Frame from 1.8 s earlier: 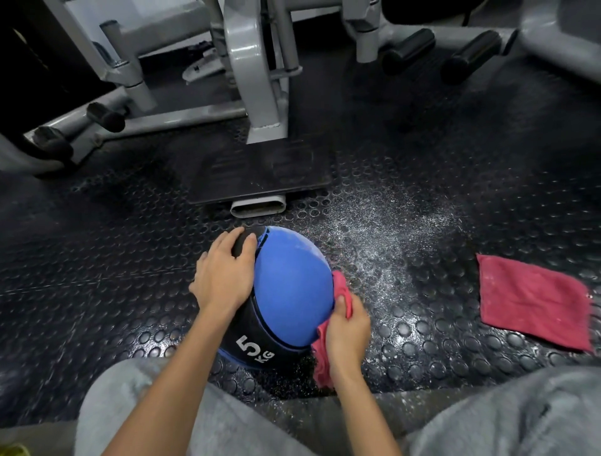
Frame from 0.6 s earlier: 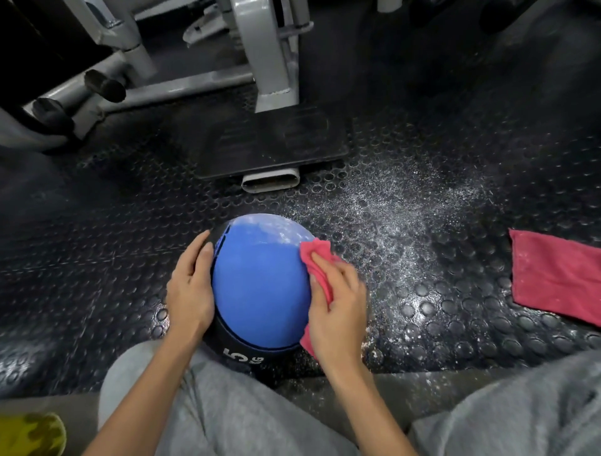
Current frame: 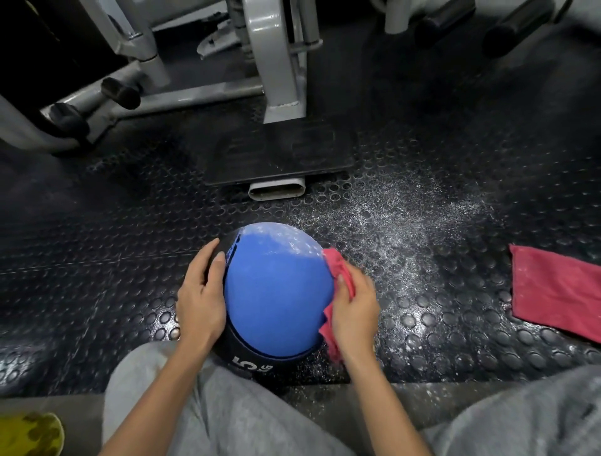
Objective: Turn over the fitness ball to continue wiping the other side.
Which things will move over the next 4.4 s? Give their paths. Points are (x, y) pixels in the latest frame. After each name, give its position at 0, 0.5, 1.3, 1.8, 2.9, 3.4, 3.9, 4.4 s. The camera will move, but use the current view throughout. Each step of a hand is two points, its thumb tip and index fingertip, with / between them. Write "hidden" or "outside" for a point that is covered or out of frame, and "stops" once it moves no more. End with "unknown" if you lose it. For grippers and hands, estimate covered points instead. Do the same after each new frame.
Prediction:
blue and black medicine ball: (274, 296) (276, 301) (293, 300) (294, 301) (293, 305) (277, 294) (274, 302) (273, 299)
pink cleaning cloth: (336, 291) (291, 247) (362, 292) (345, 283) (309, 249) (332, 297) (341, 333) (345, 320)
left hand: (219, 252)/(217, 236) (224, 262)/(221, 239) (271, 259)/(261, 229) (269, 264)/(259, 236) (258, 257)/(254, 232) (244, 228)/(233, 226) (236, 241)/(228, 229) (240, 236)/(232, 224)
right hand: (337, 273)/(334, 256) (266, 251)/(250, 240) (363, 284)/(358, 265) (346, 295)/(334, 270) (276, 245)/(270, 238) (327, 286)/(324, 268) (348, 300)/(344, 290) (348, 298)/(346, 283)

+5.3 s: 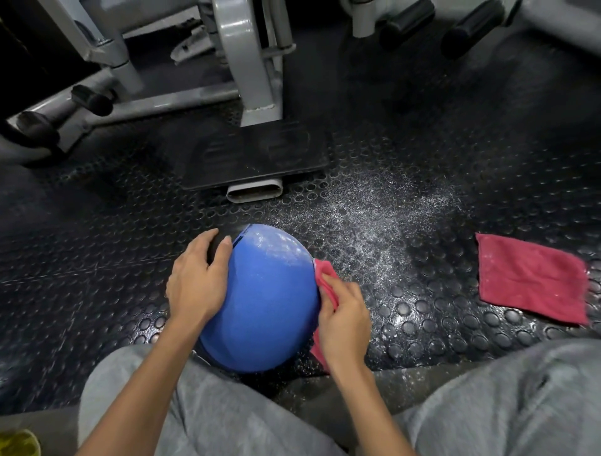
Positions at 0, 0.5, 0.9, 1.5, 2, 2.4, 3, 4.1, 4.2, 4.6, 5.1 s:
blue and black medicine ball: (254, 297) (263, 297) (272, 294) (271, 296) (269, 296) (269, 298) (269, 298) (287, 291) (280, 287) (251, 272) (246, 275)
pink cleaning cloth: (325, 299) (333, 293) (321, 268) (331, 284) (305, 265) (306, 244) (310, 263) (358, 335) (353, 335) (307, 277) (284, 262)
left hand: (224, 236)/(215, 225) (233, 235)/(230, 220) (253, 233)/(250, 216) (256, 237)/(251, 218) (253, 238)/(253, 219) (254, 241)/(252, 220) (249, 241)/(250, 220) (305, 232)/(307, 217) (290, 223)/(296, 210) (252, 218)/(246, 200) (228, 222)/(232, 204)
right hand: (323, 281)/(318, 266) (332, 273)/(325, 258) (320, 259)/(309, 243) (333, 260)/(324, 244) (280, 293)/(274, 261) (296, 235)/(282, 219) (306, 265)/(296, 245) (360, 289)/(349, 300) (354, 291)/(344, 298) (300, 249)/(303, 232) (263, 256)/(266, 242)

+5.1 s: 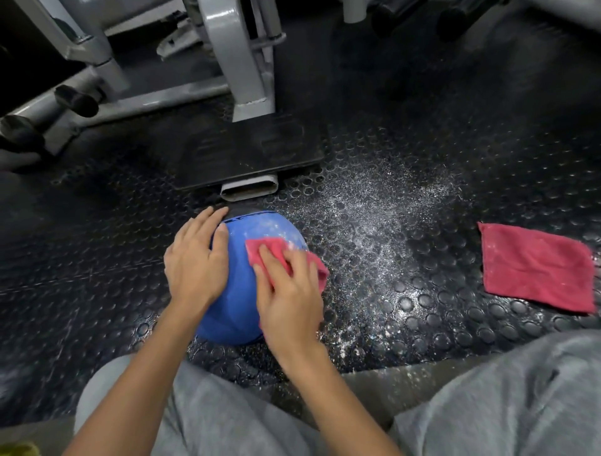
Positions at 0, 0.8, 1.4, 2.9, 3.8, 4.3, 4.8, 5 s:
blue and black medicine ball: (242, 278) (239, 284) (237, 283) (251, 289) (224, 274) (217, 280) (220, 284) (223, 284)
pink cleaning cloth: (280, 263) (269, 237) (275, 241) (292, 236) (340, 256) (276, 253) (285, 267) (271, 261)
left hand: (220, 224)/(224, 204) (221, 235)/(226, 213) (214, 237)/(214, 212) (237, 252)/(233, 227) (206, 222)/(191, 205) (181, 246)/(178, 224) (170, 240)/(167, 227) (182, 237)/(179, 221)
right hand: (258, 258)/(261, 243) (251, 220)/(250, 211) (268, 220)/(271, 210) (273, 202)/(268, 201) (327, 215)/(321, 208) (254, 212)/(255, 215) (273, 235)/(269, 231) (260, 228)/(254, 221)

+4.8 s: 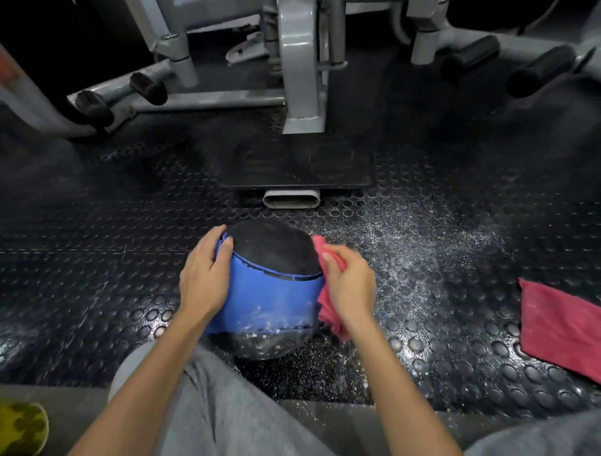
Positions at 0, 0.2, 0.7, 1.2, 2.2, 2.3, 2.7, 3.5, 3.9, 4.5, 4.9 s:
blue and black medicine ball: (263, 288) (268, 288) (293, 291) (289, 291) (290, 296) (289, 296) (287, 299) (285, 289) (283, 275) (289, 270) (289, 271)
pink cleaning cloth: (329, 284) (320, 276) (329, 277) (318, 279) (317, 267) (341, 273) (312, 259) (362, 311) (329, 271) (352, 301) (337, 278)
left hand: (227, 236)/(224, 222) (241, 235)/(237, 219) (285, 237)/(292, 217) (267, 239)/(267, 215) (281, 246)/(286, 221) (276, 248)/(280, 222) (272, 252)/(280, 227) (267, 233)/(277, 217) (268, 211)/(278, 204) (262, 204)/(270, 201) (276, 206)/(274, 203)
right hand: (324, 250)/(318, 245) (316, 242)/(310, 233) (322, 259)/(317, 251) (301, 282)/(293, 275) (301, 247)/(294, 237) (331, 238)/(325, 233) (295, 242)/(288, 236) (348, 267)/(341, 277) (324, 265)/(322, 259) (358, 274)/(353, 279) (333, 271)/(332, 268)

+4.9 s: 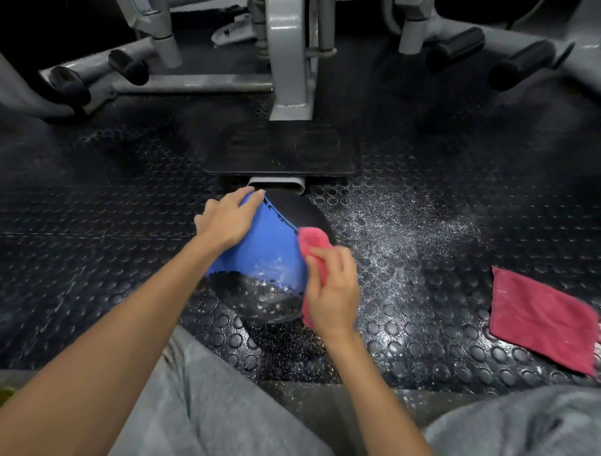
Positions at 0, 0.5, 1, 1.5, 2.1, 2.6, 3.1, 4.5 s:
blue and black medicine ball: (269, 256) (280, 254) (286, 250) (285, 247) (284, 248) (280, 250) (277, 242) (293, 274)
pink cleaning cloth: (315, 261) (318, 265) (323, 265) (331, 261) (343, 230) (324, 218) (296, 193) (363, 267)
left hand: (257, 191)/(256, 188) (274, 185)/(264, 186) (279, 181)/(268, 184) (276, 178)/(264, 184) (262, 180)/(254, 187) (257, 185)/(248, 190) (259, 181)/(243, 186) (266, 219)/(242, 211)
right hand: (311, 254)/(310, 251) (311, 261)/(310, 258) (311, 267)/(309, 266) (323, 253)/(319, 251) (338, 217)/(337, 203) (322, 213)/(318, 199) (280, 191)/(278, 179) (354, 252)/(351, 239)

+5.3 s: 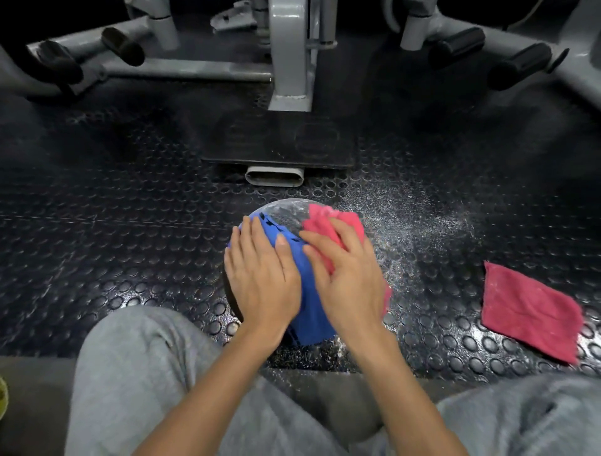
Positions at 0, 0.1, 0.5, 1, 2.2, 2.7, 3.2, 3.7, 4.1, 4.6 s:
blue and black medicine ball: (296, 271) (300, 273) (310, 277) (311, 283) stops
pink cleaning cloth: (338, 240) (356, 247) (358, 254) (357, 260) (384, 262) (392, 278) (357, 263) (348, 263) (368, 270) (401, 276)
left hand: (278, 237)/(252, 222) (284, 240)/(261, 225) (294, 232)/(278, 216) (288, 246)/(265, 218) (288, 238)/(270, 212) (286, 239)/(270, 213) (288, 237)/(269, 214) (287, 245)/(269, 216) (295, 240)/(276, 213) (287, 244)/(269, 216)
right hand: (306, 243)/(301, 230) (339, 238)/(333, 220) (347, 258)/(345, 238) (349, 263)/(337, 250) (371, 255)/(365, 248) (371, 275)/(364, 268) (336, 277)/(325, 270) (344, 252)/(347, 221) (365, 242)/(367, 228) (402, 243)/(401, 232)

